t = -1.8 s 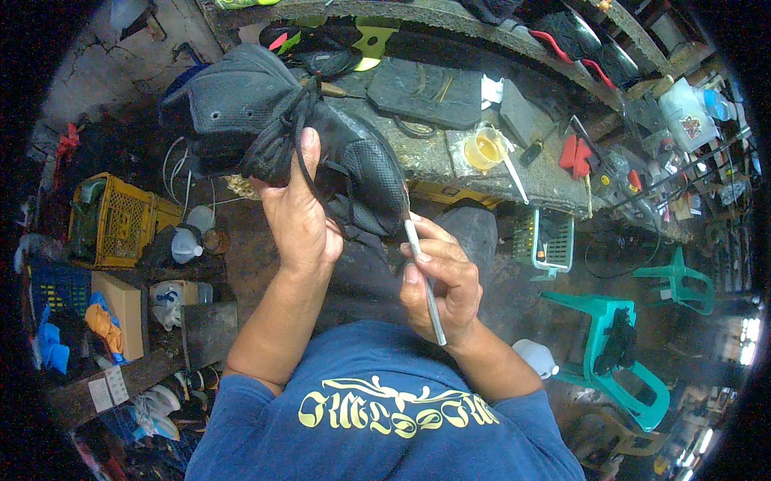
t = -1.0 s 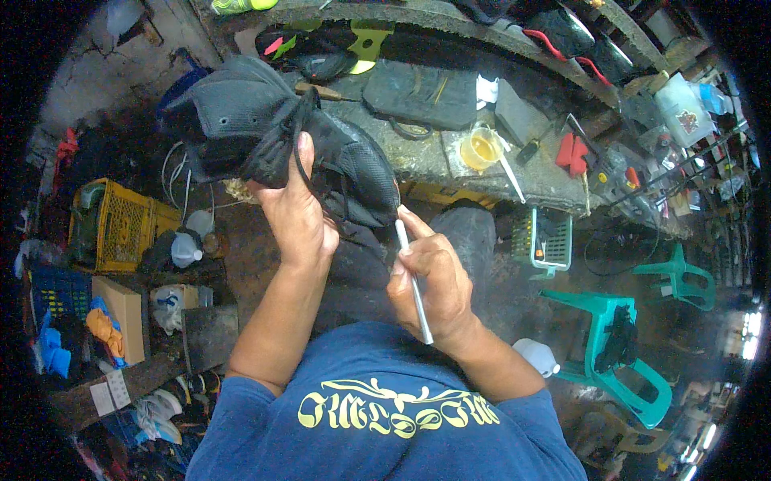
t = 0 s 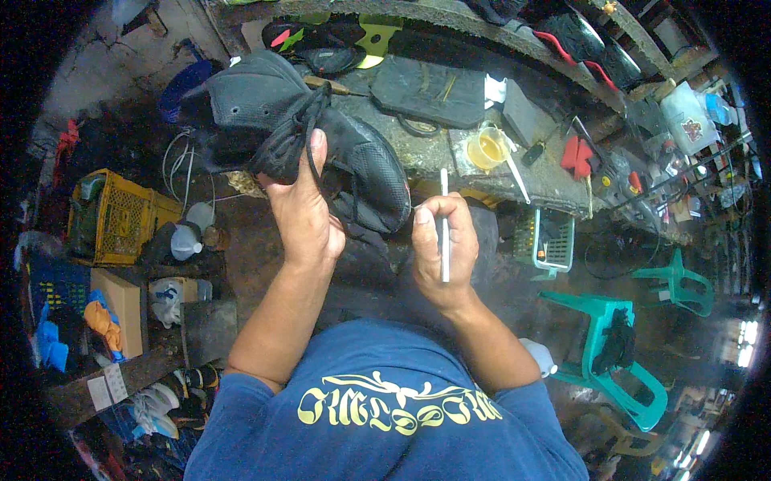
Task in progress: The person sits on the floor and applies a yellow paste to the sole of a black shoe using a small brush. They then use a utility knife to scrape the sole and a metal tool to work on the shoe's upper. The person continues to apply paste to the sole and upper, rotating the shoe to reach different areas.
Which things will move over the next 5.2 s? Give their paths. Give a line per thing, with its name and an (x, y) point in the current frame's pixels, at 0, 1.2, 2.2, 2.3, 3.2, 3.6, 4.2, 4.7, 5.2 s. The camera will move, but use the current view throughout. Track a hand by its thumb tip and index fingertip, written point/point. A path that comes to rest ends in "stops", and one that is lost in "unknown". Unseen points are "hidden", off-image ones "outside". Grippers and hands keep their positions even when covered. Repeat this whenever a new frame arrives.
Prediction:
black shoe: (295, 137) (278, 129) (394, 234) (396, 239) (323, 267) (342, 265) (351, 286) (362, 288) (362, 288)
silver pen-style craft knife: (445, 225) (434, 219) (496, 211) (496, 214) (578, 267) (561, 254) (563, 229) (521, 232) (487, 221)
small dark knife cap: hidden hidden (351, 121) (351, 121) (351, 121) (351, 121) (351, 121) (367, 142) (393, 176)
left hand: (318, 140)/(290, 133) (303, 132)/(280, 122) (300, 260)/(309, 268) (291, 245)/(299, 256) (286, 213)/(304, 202) (318, 228)/(339, 230) (400, 264)/(386, 228) (354, 118)/(356, 109) (391, 188)/(394, 169)
right hand: (416, 213)/(421, 211) (402, 210)/(411, 206) (450, 194)/(462, 181) (452, 197)/(460, 183) (585, 257)/(575, 242) (557, 249)/(562, 245) (565, 248)/(565, 237) (516, 238)/(520, 220) (487, 229)/(487, 209)

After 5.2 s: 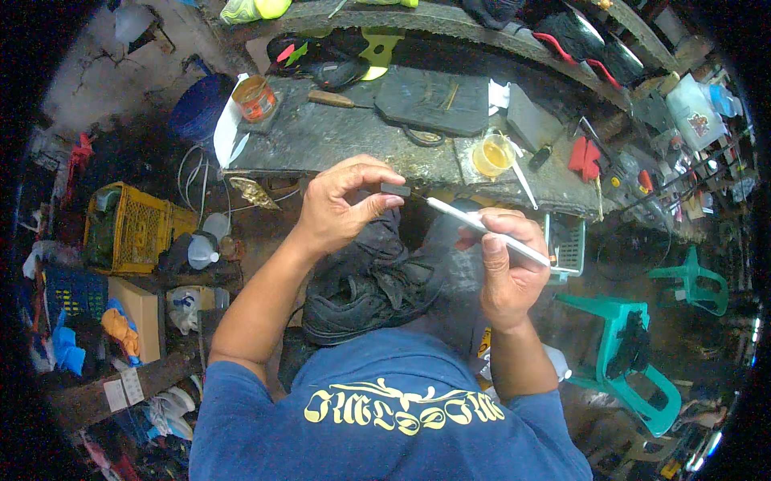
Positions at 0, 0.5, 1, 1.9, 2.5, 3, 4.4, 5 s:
black shoe: (369, 298) (369, 298) (369, 298) (369, 298) (369, 298) (372, 282) (355, 238) (346, 259)
silver pen-style craft knife: (487, 231) (487, 235) (492, 238) (470, 239) hidden hidden hidden hidden
small dark knife cap: (395, 189) (402, 206) (407, 211) (413, 220) hidden hidden hidden hidden
small pale green plastic basket: (563, 245) (563, 245) (563, 245) (563, 245) (563, 245) (560, 242) (550, 220) (550, 220)
left hand: (394, 200)/(396, 181) (402, 218)/(405, 195) (402, 224)/(410, 199) (412, 235)/(422, 211) (378, 264)/(389, 235) (356, 281)/(367, 236) (341, 253)/(336, 184) (318, 293)/(340, 235)
right hand: (486, 240)/(486, 219) (488, 239)/(492, 227) (495, 235)/(493, 235) (464, 238)/(460, 235) (561, 248)/(576, 240) (549, 266)/(563, 267) (380, 295)/(398, 228) (526, 182)/(532, 175)

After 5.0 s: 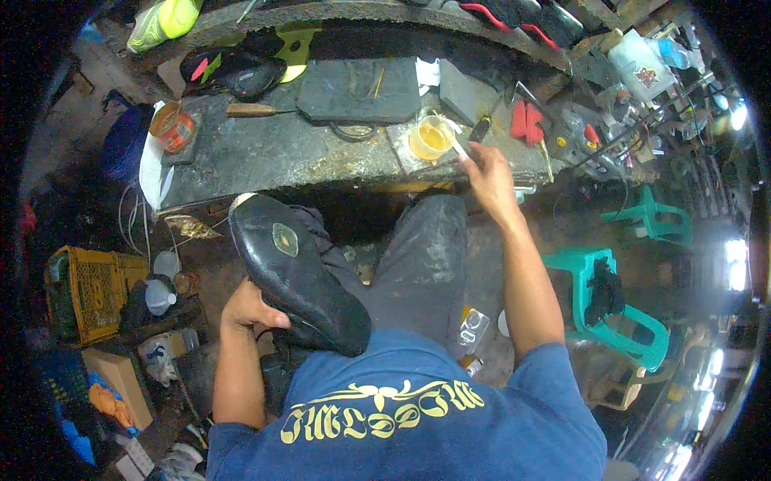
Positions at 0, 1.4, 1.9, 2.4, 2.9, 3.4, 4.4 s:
black shoe: (299, 277) (295, 274) (310, 256) (322, 254) (341, 269) (341, 272) (336, 295)
pale yellow toothbrush: (459, 147) (462, 131) (461, 139) (467, 144) (426, 198) (441, 220) (437, 243)
left hand: (280, 322)/(287, 253) (297, 323)/(277, 236) (309, 288)/(289, 192) (321, 311)/(308, 190) (332, 336)/(335, 207) (326, 340)/(337, 228) (320, 370)/(336, 242)
right hand: (468, 158)/(474, 149) (482, 141)/(487, 137) (474, 157)/(477, 159) (480, 168)/(477, 168) (448, 214)/(448, 202) (467, 229)/(472, 218) (461, 243)/(467, 231)

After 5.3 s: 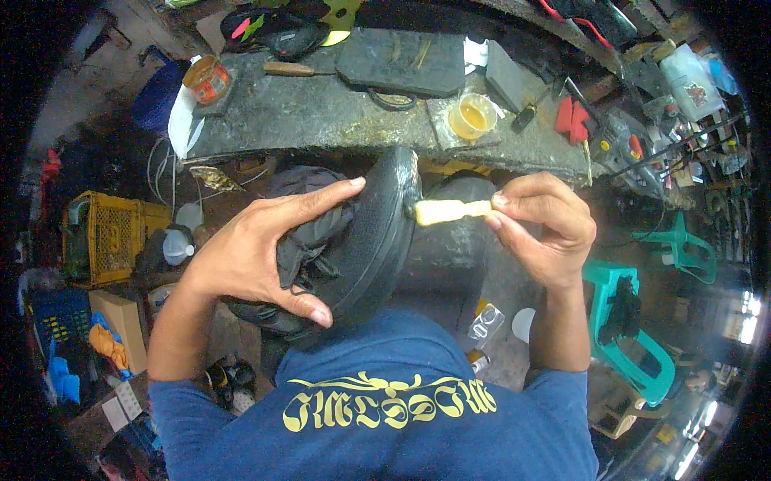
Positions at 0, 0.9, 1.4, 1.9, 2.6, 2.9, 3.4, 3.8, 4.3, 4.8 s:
black shoe: (349, 250) (347, 230) (349, 228) (352, 224) (353, 220) (352, 218) (347, 215) (348, 216) (345, 224) (341, 246)
pale yellow toothbrush: (460, 210) (458, 189) (455, 196) (457, 197) (452, 201) (449, 202) (444, 202) (436, 208) (445, 215) (454, 238)
left hand: (323, 326)/(353, 185) (358, 277)/(349, 151) (363, 256)/(342, 149) (371, 220)/(338, 143) (374, 181)/(333, 128) (371, 168)/(331, 122) (376, 158)/(335, 116) (376, 159)/(336, 117) (385, 174)/(346, 121) (401, 195)/(361, 135)
right hand: (489, 219)/(497, 207) (484, 204)/(495, 195) (484, 210)/(494, 201) (487, 210)/(497, 201) (485, 214)/(494, 206) (481, 213)/(491, 207) (479, 214)/(486, 204) (473, 218)/(480, 207) (485, 222)/(493, 210) (503, 236)/(504, 220)

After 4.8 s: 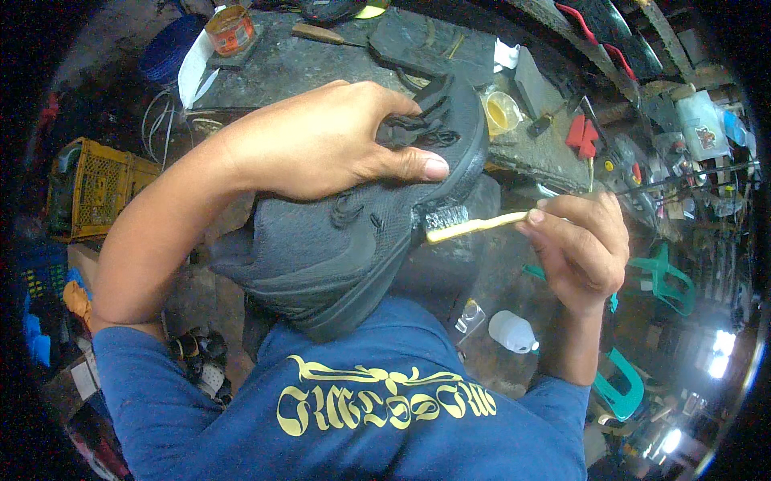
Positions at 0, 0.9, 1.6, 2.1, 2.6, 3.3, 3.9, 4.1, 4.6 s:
black shoe: (361, 216) (364, 217) (368, 200) (381, 181) (388, 170) (381, 169) (360, 132) (290, 131) (303, 122)
pale yellow toothbrush: (479, 225) (473, 222) (475, 228) (477, 230) (522, 176) (442, 175) (544, 89) (546, 122) (528, 118)
left hand: (440, 172)/(396, 108) (444, 172)/(399, 105) (447, 149)/(400, 90) (459, 108)/(426, 112) (431, 86)/(409, 106) (367, 115)/(386, 107) (318, 96)/(350, 82) (265, 99)/(306, 89) (261, 113)/(291, 101)
right hand: (524, 230)/(533, 214) (509, 227)/(522, 218) (507, 233)/(524, 225) (505, 236)/(524, 226) (534, 197)/(547, 185) (482, 187)/(495, 180) (551, 125)/(551, 121) (563, 153)/(569, 149) (545, 144)/(551, 143)

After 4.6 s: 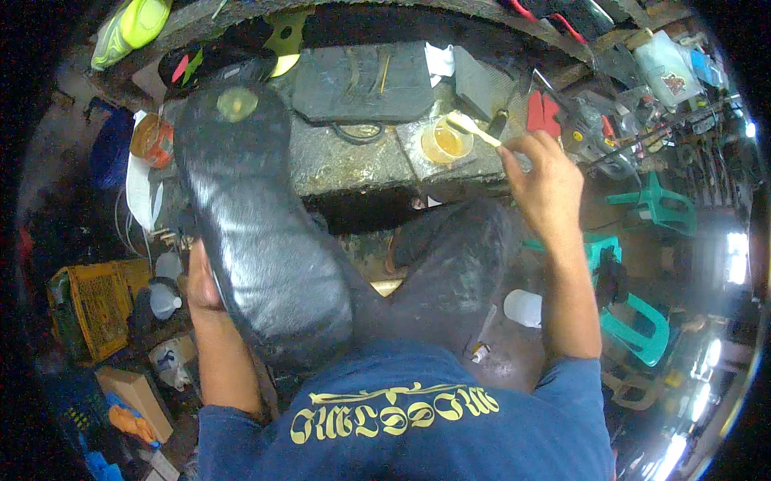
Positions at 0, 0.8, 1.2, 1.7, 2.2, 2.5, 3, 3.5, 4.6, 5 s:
black shoe: (259, 228) (297, 199) (319, 190) (324, 208) (322, 214) (322, 216) (318, 216) stops
pale yellow toothbrush: (482, 133) (460, 167) (442, 202) (436, 192) (437, 212) (439, 221) (442, 233) (448, 245) (450, 264) (450, 268)
left hand: (217, 248)/(240, 203) (267, 213)/(270, 164) (298, 194)/(294, 138) (316, 218)/(289, 127) (308, 207)/(289, 132) (305, 198)/(292, 133) (300, 186)/(294, 139) (298, 182)/(301, 147) (273, 169)/(303, 164) (269, 168)/(308, 168)
right hand: (506, 157)/(512, 153) (493, 173)/(493, 172) (475, 212)/(472, 196) (472, 195)/(479, 181) (469, 213)/(473, 201) (471, 221)/(474, 208) (476, 230)/(480, 217) (483, 237)/(490, 224) (481, 242)/(495, 232) (483, 241)/(495, 231)

